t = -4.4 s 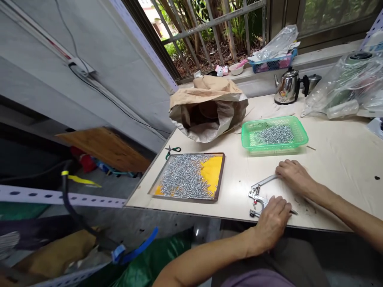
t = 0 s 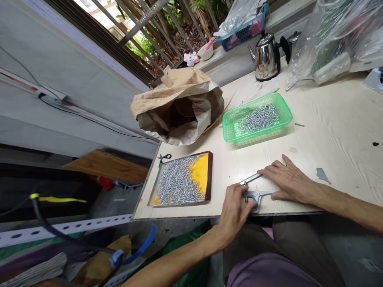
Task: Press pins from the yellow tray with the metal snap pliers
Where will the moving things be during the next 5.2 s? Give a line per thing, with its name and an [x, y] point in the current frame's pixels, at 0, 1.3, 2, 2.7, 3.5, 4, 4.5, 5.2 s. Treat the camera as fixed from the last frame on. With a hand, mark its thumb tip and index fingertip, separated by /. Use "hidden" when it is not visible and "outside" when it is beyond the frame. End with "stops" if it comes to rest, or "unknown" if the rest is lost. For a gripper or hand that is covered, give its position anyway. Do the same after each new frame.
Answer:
metal snap pliers: [258, 195] [256, 190] [243, 193] [254, 191] [255, 193] [257, 196] [257, 196] [273, 191]
left hand: [253, 198]/[249, 187] [279, 201]/[287, 191] [227, 205]/[233, 200] [200, 182]/[204, 186] [247, 199]/[244, 202] [253, 206]/[245, 207] [252, 205]/[245, 208] [276, 195]/[274, 181]
right hand: [272, 194]/[259, 174] [278, 161]/[277, 162] [233, 186]/[236, 191] [266, 189]/[265, 193] [276, 193]/[270, 200] [272, 196]/[262, 174] [276, 196]/[260, 171] [283, 191]/[277, 180]

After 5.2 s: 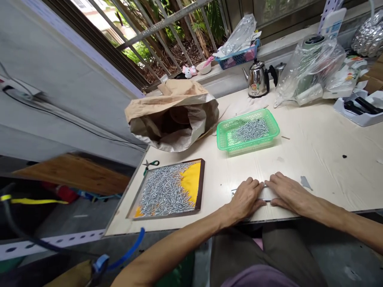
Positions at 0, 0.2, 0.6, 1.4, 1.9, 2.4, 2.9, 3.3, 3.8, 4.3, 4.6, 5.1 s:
metal snap pliers: [263, 198] [261, 194] [248, 199] [242, 206] [243, 207] [242, 206] [248, 203] stops
left hand: [265, 201]/[264, 188] [265, 195]/[262, 195] [274, 211]/[275, 198] [238, 227]/[242, 221] [183, 192]/[184, 198] [206, 199]/[211, 194] [223, 204]/[227, 208] [239, 211]/[238, 215] [238, 213]/[236, 219] [238, 213]/[236, 219] [238, 211]/[236, 218] [247, 208]/[246, 198]
right hand: [272, 198]/[267, 187] [268, 190]/[270, 196] [270, 183]/[268, 178] [225, 187]/[225, 192] [243, 167]/[239, 162] [250, 198]/[249, 197] [266, 204]/[268, 212] [272, 208]/[263, 215] [269, 205]/[265, 212] [265, 206]/[255, 176] [266, 204]/[258, 180] [266, 202]/[257, 182]

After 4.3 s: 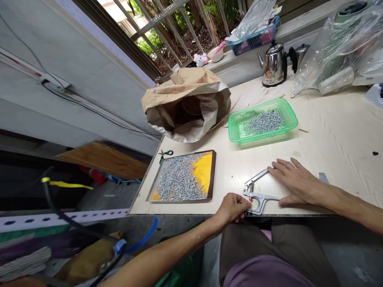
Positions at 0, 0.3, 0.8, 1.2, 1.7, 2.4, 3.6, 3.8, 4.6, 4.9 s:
metal snap pliers: [262, 197] [261, 197] [262, 197] [272, 193] [264, 186] [256, 185] [258, 187] [259, 188] [258, 194] [259, 196]
left hand: [249, 204]/[247, 210] [249, 203]/[247, 210] [259, 201]/[258, 191] [281, 199]/[277, 177] [279, 187]/[277, 180] [291, 225]/[295, 222] [246, 186]/[245, 188] [249, 188]/[246, 191] [256, 201]/[248, 206] [256, 203]/[248, 208]
right hand: [278, 200]/[267, 169] [279, 198]/[271, 174] [279, 197]/[270, 176] [283, 195]/[276, 179] [281, 183]/[276, 175] [244, 185]/[248, 191] [277, 189]/[279, 192] [283, 188]/[279, 197] [279, 195]/[277, 202] [275, 199]/[265, 170]

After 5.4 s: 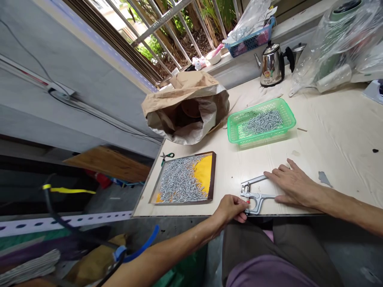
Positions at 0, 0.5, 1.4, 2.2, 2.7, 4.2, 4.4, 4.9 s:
metal snap pliers: [259, 197] [271, 196] [257, 194] [254, 195] [254, 195] [259, 199] stops
left hand: [252, 203]/[245, 210] [276, 202]/[275, 179] [284, 204]/[292, 201] [200, 157]/[198, 159] [202, 168]/[205, 169] [252, 208]/[242, 209] [254, 208]/[245, 211] [256, 207]/[248, 209]
right hand: [276, 195]/[266, 176] [281, 196]/[273, 181] [266, 169]/[265, 174] [248, 133]/[245, 122] [267, 185]/[265, 183] [283, 201]/[276, 208] stops

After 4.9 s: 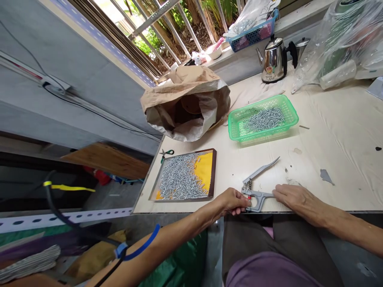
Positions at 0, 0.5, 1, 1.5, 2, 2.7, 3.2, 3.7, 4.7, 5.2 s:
metal snap pliers: [260, 195] [261, 195] [262, 195] [261, 195] [272, 194] [258, 178] [254, 187] [252, 188] [252, 188] [256, 187]
left hand: [257, 205]/[249, 207] [257, 205]/[249, 207] [257, 206]/[248, 206] [258, 204]/[248, 208] [276, 201]/[274, 174] [276, 185]/[274, 172] [287, 208]/[292, 199] [193, 167]/[198, 168] [198, 168]/[202, 168] [220, 176]/[223, 173]
right hand: [282, 198]/[279, 204] [275, 168]/[268, 165] [276, 206]/[262, 169] [277, 197]/[264, 173] [276, 198]/[268, 172] [280, 183]/[274, 166] [255, 172]/[253, 177] [236, 148]/[234, 151] [269, 173]/[267, 174] [272, 186]/[274, 190]

